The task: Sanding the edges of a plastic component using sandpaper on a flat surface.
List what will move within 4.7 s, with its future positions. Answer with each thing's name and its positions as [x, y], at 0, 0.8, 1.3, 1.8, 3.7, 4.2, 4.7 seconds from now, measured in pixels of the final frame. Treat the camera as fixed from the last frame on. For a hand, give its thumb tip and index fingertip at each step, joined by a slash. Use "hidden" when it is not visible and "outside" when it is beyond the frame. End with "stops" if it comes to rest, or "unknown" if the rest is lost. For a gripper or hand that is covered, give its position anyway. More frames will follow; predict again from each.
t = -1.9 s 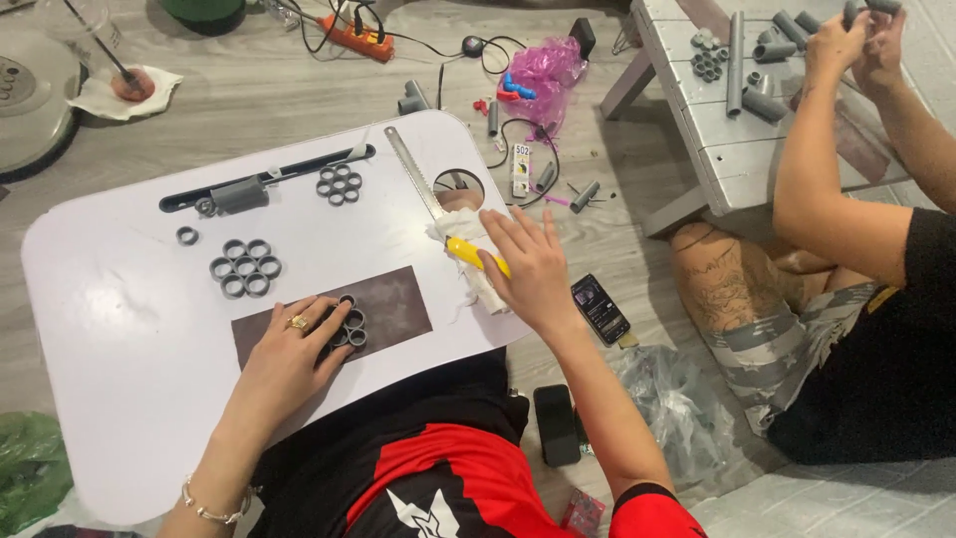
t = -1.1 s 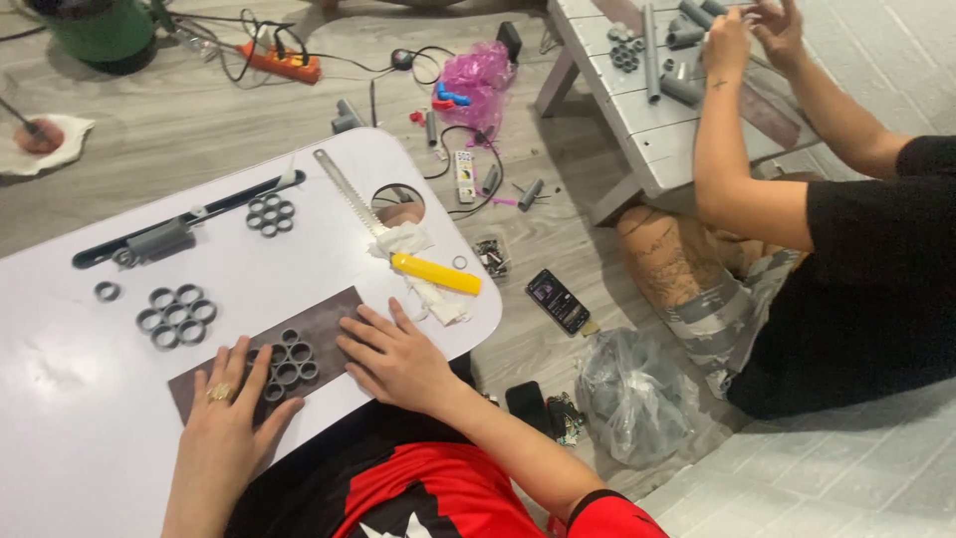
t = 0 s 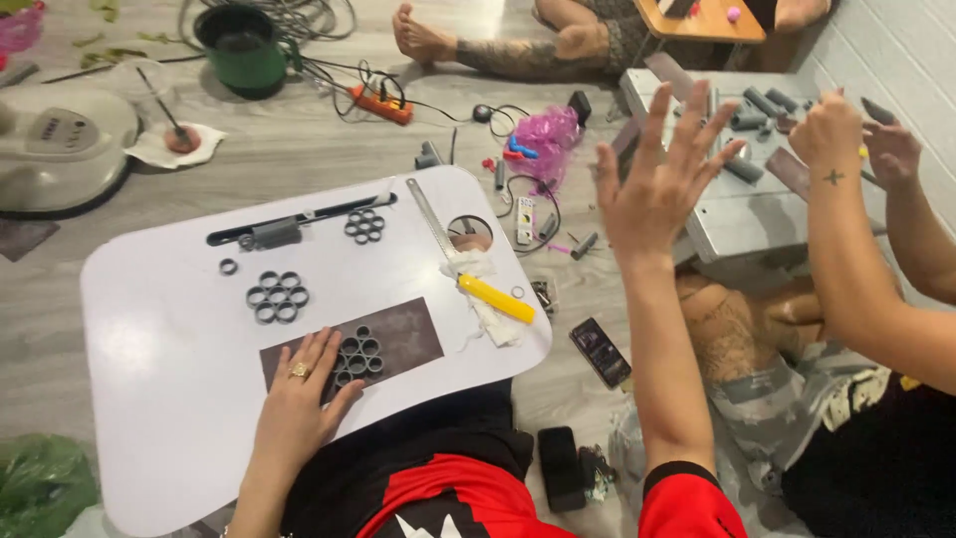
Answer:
right hand: [600, 141]/[666, 91] [678, 19]/outside [580, 122]/[606, 102] [501, 261]/[502, 239] [162, 278]/[141, 264] unknown

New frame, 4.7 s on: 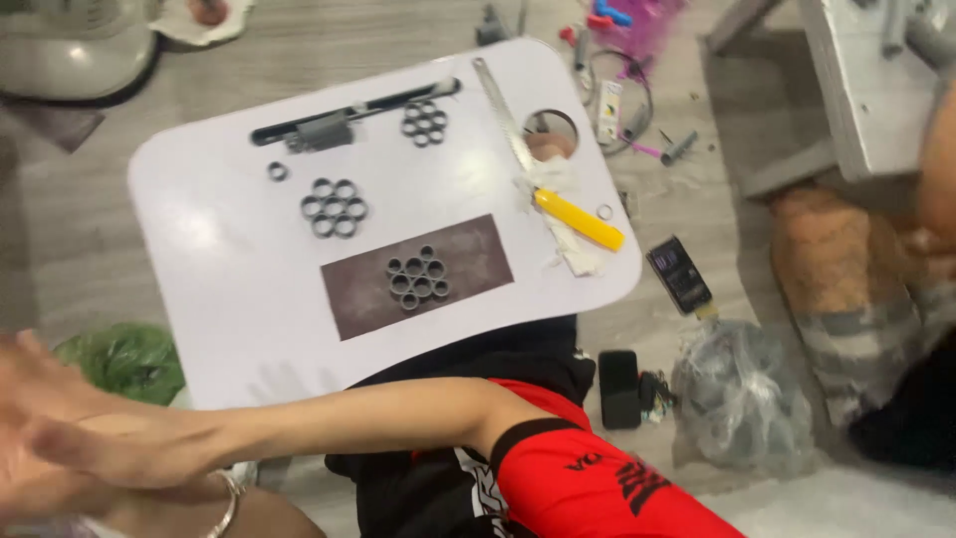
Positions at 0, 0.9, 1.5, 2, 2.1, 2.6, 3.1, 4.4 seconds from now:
grey plastic cluster of mixed-size rings: [417, 278] [417, 278] [417, 278] [417, 278] [417, 278] [458, 267] [430, 272] [413, 278]
right hand: [10, 417]/outside [83, 178]/[35, 192] [213, 129]/[201, 72] [454, 308]/[440, 276] [466, 309]/[453, 276] [443, 295]/[425, 272] [431, 295]/[412, 276] [421, 296]/[393, 282]

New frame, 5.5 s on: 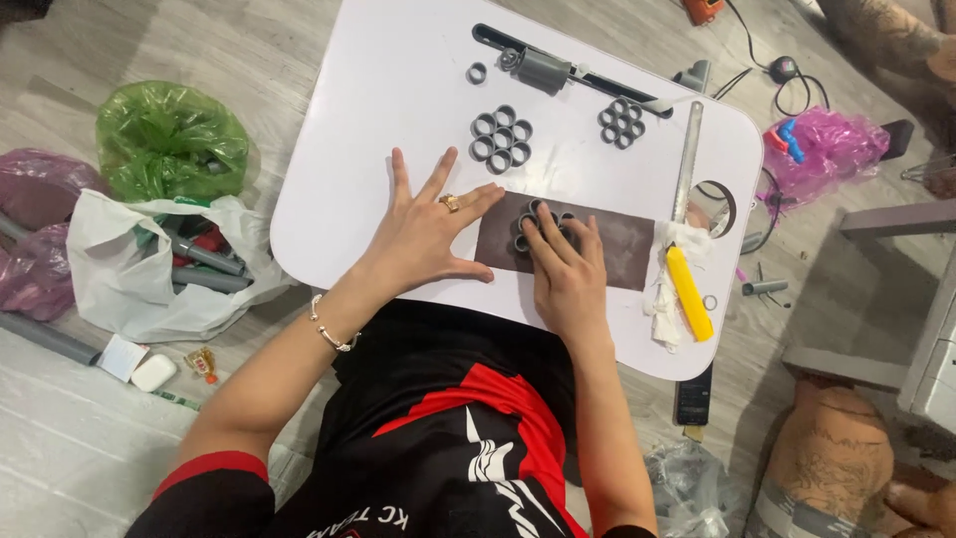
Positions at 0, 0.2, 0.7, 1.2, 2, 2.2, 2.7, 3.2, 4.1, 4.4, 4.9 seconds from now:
grey plastic cluster of mixed-size rings: [545, 232] [527, 249] [543, 255] [568, 262] [579, 244] [535, 260] [545, 239] [577, 244] [548, 243] [568, 269] [531, 253]
left hand: [499, 288]/[499, 189] [499, 275]/[496, 201] stops
right hand: [538, 249]/[526, 222] [519, 266]/[503, 241] [531, 272]/[520, 247] [556, 274]/[550, 249] [563, 254]/[574, 222] [534, 287]/[512, 250] [525, 255]/[538, 220] [564, 267]/[563, 230] [526, 263]/[542, 220] [561, 294]/[546, 265] [527, 276]/[512, 243]

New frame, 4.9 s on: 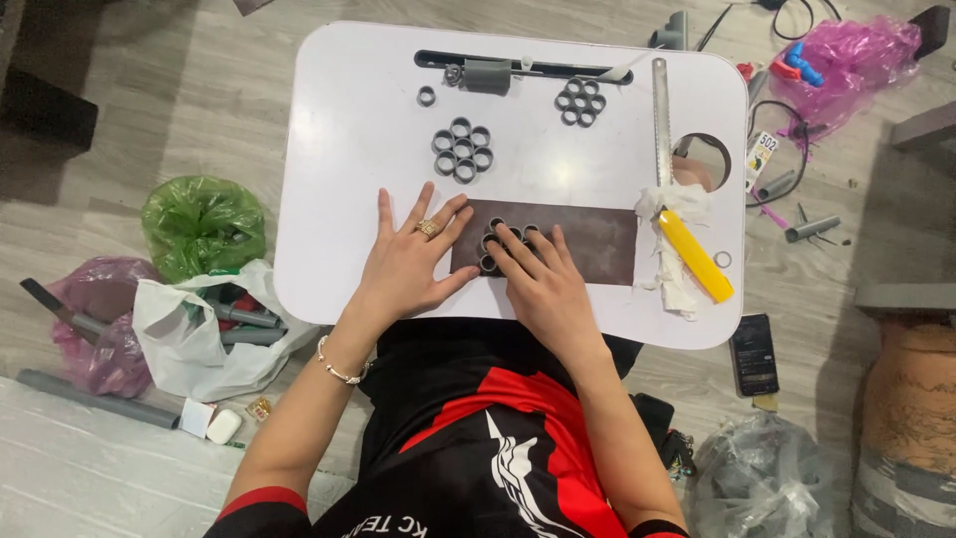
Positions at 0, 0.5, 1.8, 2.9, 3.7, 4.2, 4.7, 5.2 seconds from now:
right hand: [514, 271]/[488, 243] [528, 266]/[534, 229] [513, 281]/[551, 228] [533, 272]/[549, 237] [547, 266]/[555, 233] [553, 264]/[558, 235] [557, 266]/[562, 237] [532, 275]/[551, 235]

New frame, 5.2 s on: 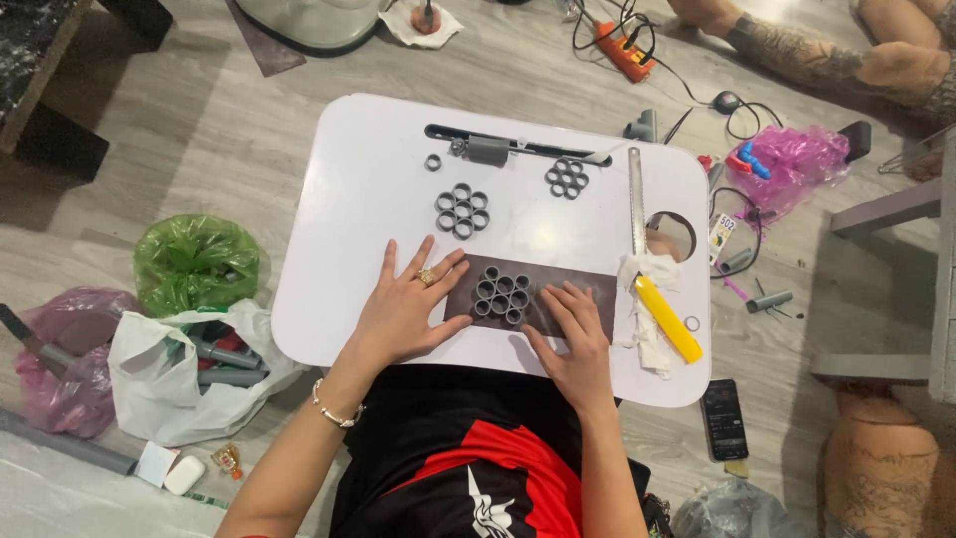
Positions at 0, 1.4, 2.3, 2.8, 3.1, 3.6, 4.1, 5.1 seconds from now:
grey plastic cluster of mixed-size rings: [500, 294] [568, 309] [516, 300] [537, 305] [481, 295] [485, 300] [496, 301] [535, 305]
left hand: [472, 321]/[469, 263] [467, 322]/[466, 266] [521, 323]/[537, 290] [544, 327]/[556, 295] [490, 319]/[496, 288] [489, 321]/[500, 289] [499, 325]/[511, 292] [540, 326]/[552, 295]
right hand: [523, 325]/[541, 289] [561, 326]/[566, 285] [572, 330]/[575, 307] [584, 332]/[574, 310] stops

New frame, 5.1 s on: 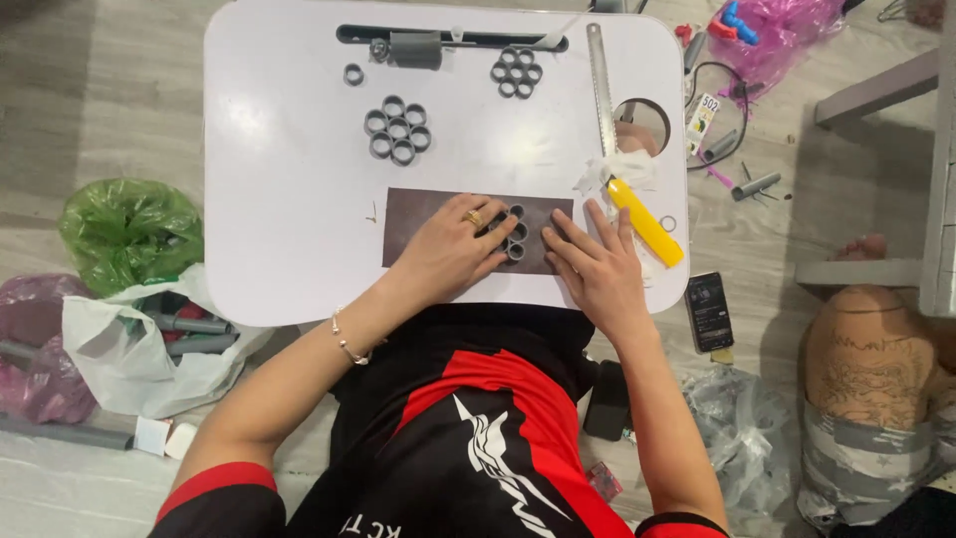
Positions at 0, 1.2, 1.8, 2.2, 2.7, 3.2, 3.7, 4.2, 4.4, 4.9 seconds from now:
grey plastic cluster of mixed-size rings: [497, 233] [497, 230] [514, 232] [427, 228] [471, 226] [506, 231] [426, 226] [519, 227] [466, 227] [493, 226]
left hand: [507, 255]/[516, 218] [506, 253]/[515, 219] [517, 254]/[528, 218] [436, 251]/[443, 215] [476, 249]/[487, 214] [511, 252]/[523, 214] [433, 248]/[440, 211] [521, 250]/[533, 212] [474, 249]/[485, 214] [499, 246]/[513, 209]

